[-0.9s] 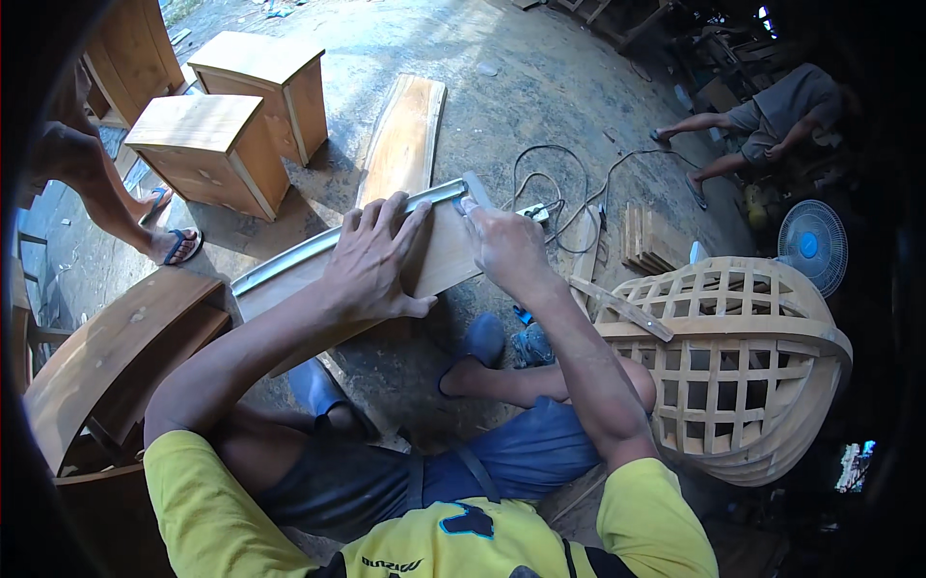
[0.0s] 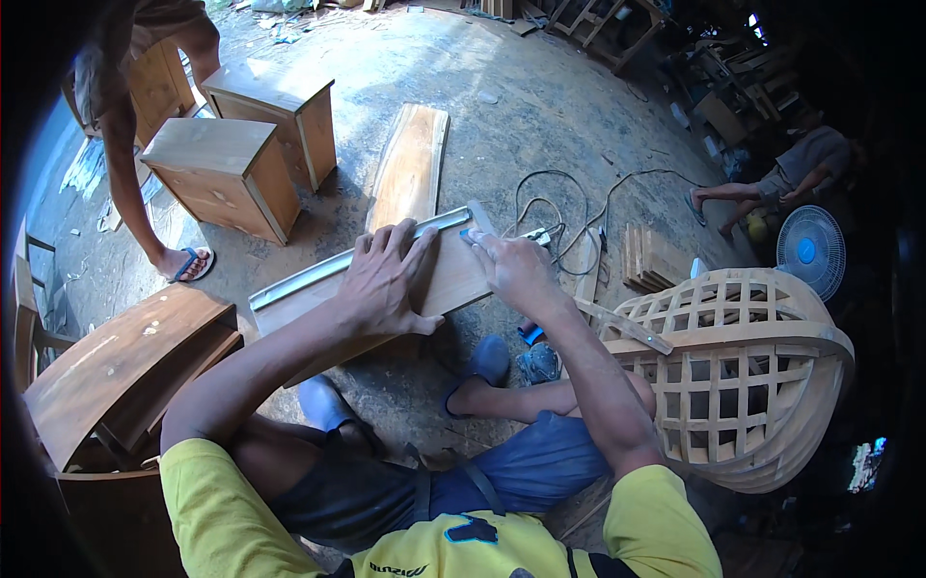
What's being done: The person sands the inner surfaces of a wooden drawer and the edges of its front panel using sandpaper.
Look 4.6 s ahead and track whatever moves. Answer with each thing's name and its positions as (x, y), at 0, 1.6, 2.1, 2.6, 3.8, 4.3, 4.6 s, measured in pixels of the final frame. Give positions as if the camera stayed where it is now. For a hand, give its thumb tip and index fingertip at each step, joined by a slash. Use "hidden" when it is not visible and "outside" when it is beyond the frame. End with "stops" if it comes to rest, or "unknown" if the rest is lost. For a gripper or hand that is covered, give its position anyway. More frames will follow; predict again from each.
small blue folded sandpaper: (469, 237) (475, 231) (472, 251) (474, 251) (439, 214) stops
wooden drawer with metal slide rail: (372, 289) (377, 289) (373, 290) (379, 291) (352, 290) stops
left hand: (432, 326)/(430, 225) (432, 333)/(434, 228) (429, 335)/(432, 232) (432, 335)/(436, 233) (420, 310)/(399, 215) stops
right hand: (478, 247)/(476, 240) (477, 242)/(478, 235) (481, 252)/(482, 248) (484, 260)/(484, 253) (469, 234)/(459, 222) (457, 225)/(446, 212) (457, 227)/(453, 219)

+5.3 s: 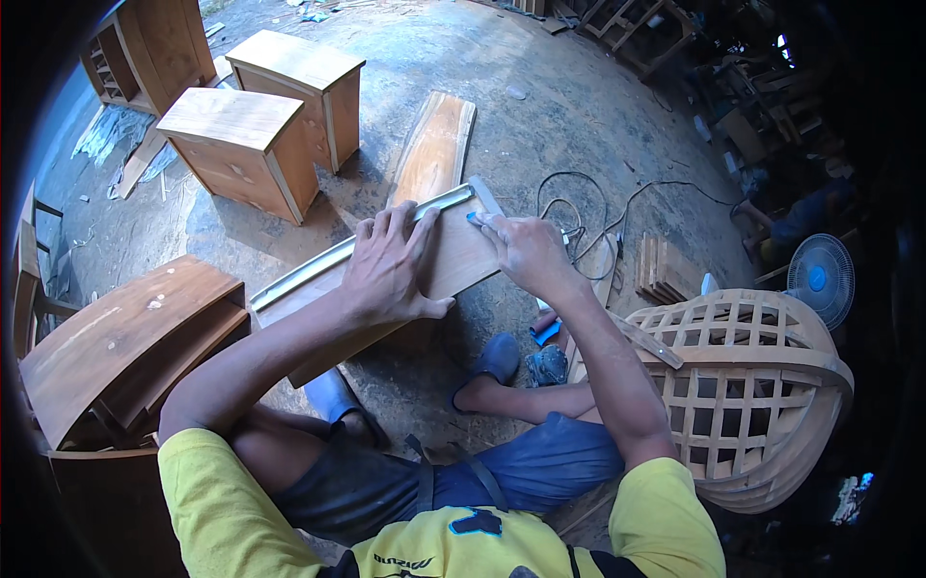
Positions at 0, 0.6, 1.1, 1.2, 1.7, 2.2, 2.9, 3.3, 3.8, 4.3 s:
small blue folded sandpaper: (475, 218) (472, 205) (490, 228) (492, 214) (490, 221) (483, 207) (481, 205) (472, 204) (495, 211) (482, 198)
right hand: (483, 223)/(485, 220) (491, 218)/(484, 210) (493, 239)/(503, 228) (492, 232)/(505, 225) (497, 228)/(497, 222) (492, 213)/(492, 208) (485, 213)/(489, 207) (485, 212)/(483, 202) (509, 229)/(509, 222) (496, 215)/(495, 211)

